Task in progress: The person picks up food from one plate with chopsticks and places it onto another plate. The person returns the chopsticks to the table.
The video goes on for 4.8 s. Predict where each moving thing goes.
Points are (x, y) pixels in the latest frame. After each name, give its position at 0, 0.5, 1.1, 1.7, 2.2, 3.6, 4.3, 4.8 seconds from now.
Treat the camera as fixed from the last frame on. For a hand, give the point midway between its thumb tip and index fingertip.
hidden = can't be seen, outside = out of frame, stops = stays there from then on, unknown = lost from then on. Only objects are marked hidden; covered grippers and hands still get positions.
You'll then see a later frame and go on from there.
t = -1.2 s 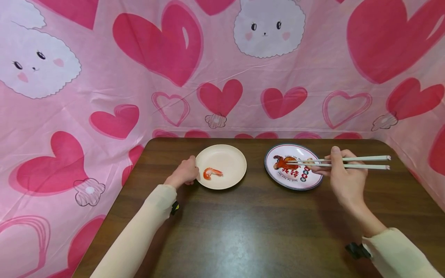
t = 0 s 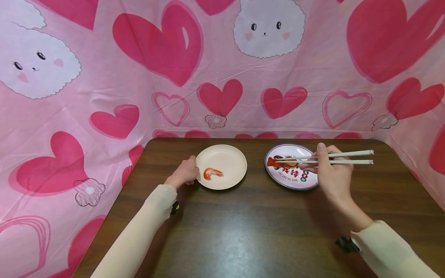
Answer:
pair of pale green chopsticks: (324, 158) (319, 157) (306, 156) (292, 156) (281, 156) (263, 158) (256, 159) (257, 161)
red rectangular piece of meat: (275, 162) (271, 162) (261, 161) (249, 162) (243, 162) (231, 167) (228, 170) (229, 174)
right hand: (319, 149) (313, 149) (301, 147) (286, 148) (276, 147) (257, 150) (251, 152) (251, 155)

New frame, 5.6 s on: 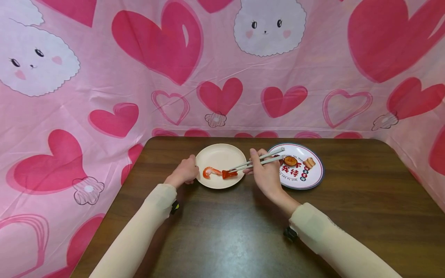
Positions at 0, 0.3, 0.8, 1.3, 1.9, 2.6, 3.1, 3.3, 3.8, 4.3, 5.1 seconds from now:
pair of pale green chopsticks: (257, 162) (256, 163) (256, 163) (256, 163) (258, 164) (263, 166) (267, 167) (269, 167) (272, 168) (275, 168) (283, 165)
right hand: (251, 156) (251, 156) (250, 157) (250, 157) (252, 157) (257, 159) (261, 160) (263, 160) (266, 162) (268, 162) (276, 158)

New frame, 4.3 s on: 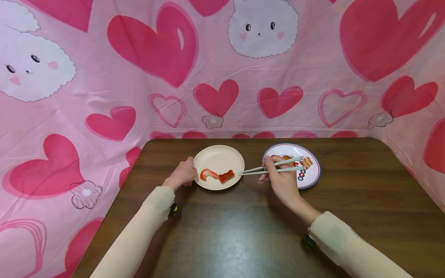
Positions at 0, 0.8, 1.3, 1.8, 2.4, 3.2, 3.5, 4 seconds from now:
pair of pale green chopsticks: (271, 168) (279, 165) (291, 160) (301, 157) (308, 155) (316, 158) (320, 159) (322, 159)
right hand: (265, 162) (272, 158) (283, 154) (295, 149) (299, 148) (308, 150) (312, 151) (316, 151)

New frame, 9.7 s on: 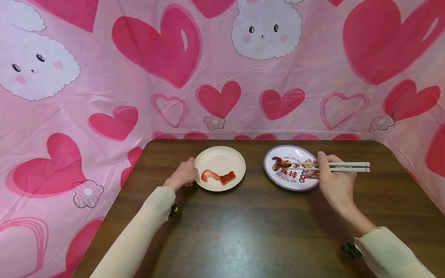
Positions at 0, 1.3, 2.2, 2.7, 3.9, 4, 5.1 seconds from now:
pair of pale green chopsticks: (329, 167) (321, 169) (315, 167) (310, 168) (299, 169) (298, 169) (288, 167)
round orange-brown food piece: (284, 164) (275, 168) (271, 167) (267, 167) (258, 170) (258, 170) (251, 170)
right hand: (318, 158) (310, 160) (304, 159) (301, 159) (290, 161) (289, 161) (281, 160)

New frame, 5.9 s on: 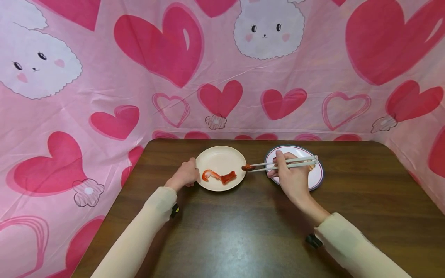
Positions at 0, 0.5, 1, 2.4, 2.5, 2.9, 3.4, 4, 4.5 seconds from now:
pair of pale green chopsticks: (283, 164) (278, 162) (271, 161) (247, 160) stops
round orange-brown food piece: (248, 168) (244, 166) (239, 165) (223, 167) stops
right hand: (276, 158) (271, 156) (264, 154) (240, 154) (239, 154) stops

